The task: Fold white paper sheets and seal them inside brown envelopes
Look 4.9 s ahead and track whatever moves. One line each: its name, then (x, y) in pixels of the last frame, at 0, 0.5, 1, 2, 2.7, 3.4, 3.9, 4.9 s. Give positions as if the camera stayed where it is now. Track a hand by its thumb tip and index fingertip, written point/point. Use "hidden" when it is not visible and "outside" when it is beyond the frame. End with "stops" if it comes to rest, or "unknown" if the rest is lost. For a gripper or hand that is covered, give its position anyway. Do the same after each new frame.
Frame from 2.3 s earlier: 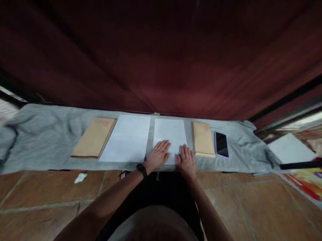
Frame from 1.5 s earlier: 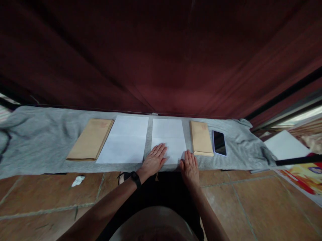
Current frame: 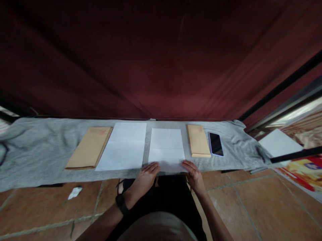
left hand: (153, 173)/(161, 169) (144, 175)/(154, 169) (144, 175)/(154, 167) (150, 172)/(154, 170) (152, 159)/(150, 165) (152, 152)/(151, 156) (152, 149)/(151, 151) (152, 143)/(150, 144)
right hand: (188, 171)/(181, 164) (185, 175)/(180, 172) (190, 177)/(179, 167) (184, 171)/(180, 168) (184, 159)/(184, 161) (182, 153)/(184, 149) (181, 150)/(183, 146) (179, 142)/(182, 139)

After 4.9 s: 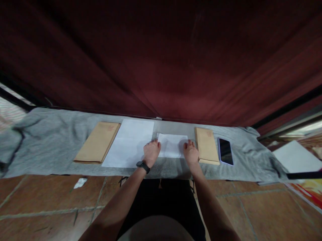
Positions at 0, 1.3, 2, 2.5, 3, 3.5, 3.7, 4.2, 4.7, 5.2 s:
left hand: (158, 144)/(157, 144) (159, 142)/(156, 142) (178, 147)/(176, 139) (170, 146)/(167, 138) (169, 147)/(166, 138) (167, 147)/(167, 138) (169, 147)/(166, 138) (177, 147)/(175, 138) (174, 146)/(170, 137) (169, 145)/(164, 136)
right hand: (187, 144)/(189, 142) (172, 148)/(173, 140) (173, 151)/(173, 140) (176, 148)/(177, 140) (184, 149)/(188, 142) (170, 144)/(171, 138) (175, 145)/(177, 138) (180, 148)/(181, 140) stops

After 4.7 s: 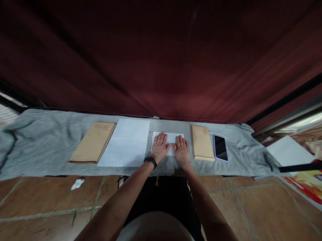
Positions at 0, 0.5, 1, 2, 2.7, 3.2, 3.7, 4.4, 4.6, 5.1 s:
left hand: (170, 144)/(166, 135) (165, 144)/(160, 135) (166, 156)/(164, 146) (164, 161)/(159, 149) (170, 148)/(167, 139) (164, 153)/(161, 143) (164, 154)/(161, 144) unknown
right hand: (174, 145)/(178, 138) (174, 145)/(178, 138) (174, 145)/(178, 137) (174, 157)/(179, 148) (176, 159)/(182, 150) (182, 152)/(184, 146) (183, 146)/(183, 147) (189, 145)/(185, 142) (182, 151)/(179, 150) (181, 151)/(181, 148)

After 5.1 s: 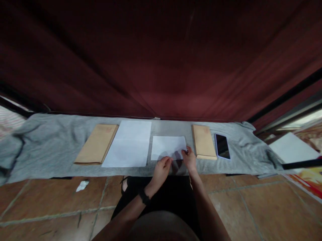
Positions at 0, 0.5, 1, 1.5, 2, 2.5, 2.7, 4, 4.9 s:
left hand: (170, 159)/(173, 160) (168, 156)/(167, 148) (168, 149)/(169, 140) (163, 147)/(160, 138) (172, 160)/(172, 149) (171, 161)/(173, 149) (170, 161)/(171, 150) (165, 147)/(162, 138) (165, 148)/(163, 139)
right hand: (182, 150)/(183, 148) (176, 150)/(176, 144) (168, 148)/(168, 141) (175, 147)/(180, 140) (177, 148)/(181, 141) (169, 155)/(169, 146) (172, 156)/(174, 146) (178, 157)/(182, 148) (173, 148)/(176, 140)

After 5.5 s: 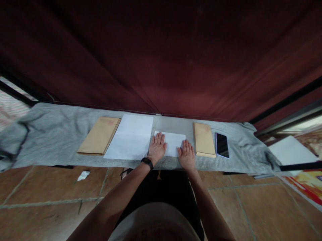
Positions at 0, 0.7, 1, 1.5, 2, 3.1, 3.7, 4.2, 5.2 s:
left hand: (165, 144)/(164, 136) (166, 145)/(164, 136) (169, 147)/(168, 138) (169, 151)/(167, 141) (164, 149)/(162, 139) (166, 145)/(163, 135) (170, 159)/(171, 149) (170, 162)/(173, 152) (159, 159)/(163, 153)
right hand: (179, 149)/(184, 141) (175, 157)/(178, 148) (176, 158)/(181, 148) (177, 157)/(181, 148) (174, 149)/(175, 141) (178, 146)/(184, 139) (182, 154)/(186, 146) (184, 150)/(185, 150) (183, 154)/(178, 149)

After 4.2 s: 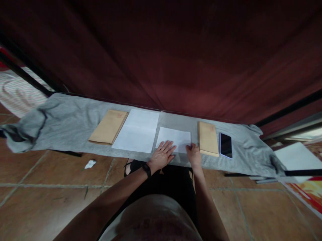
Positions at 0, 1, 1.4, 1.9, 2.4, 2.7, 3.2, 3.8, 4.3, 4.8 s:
left hand: (174, 157)/(177, 148) (163, 153)/(167, 148) (164, 155)/(170, 152) (165, 148)/(166, 148) (167, 137)/(166, 138) (168, 134)/(166, 135) (168, 134)/(166, 133) (172, 137)/(171, 133) (174, 146)/(178, 136) (171, 140)/(171, 132)
right hand: (188, 146)/(188, 146) (187, 150)/(182, 145) (182, 160)/(178, 156) (186, 152)/(185, 153) (186, 144)/(187, 145) (186, 141)/(188, 143) (185, 139)/(187, 136) (176, 143)/(179, 136) (171, 139)/(172, 132) (175, 141)/(179, 134)

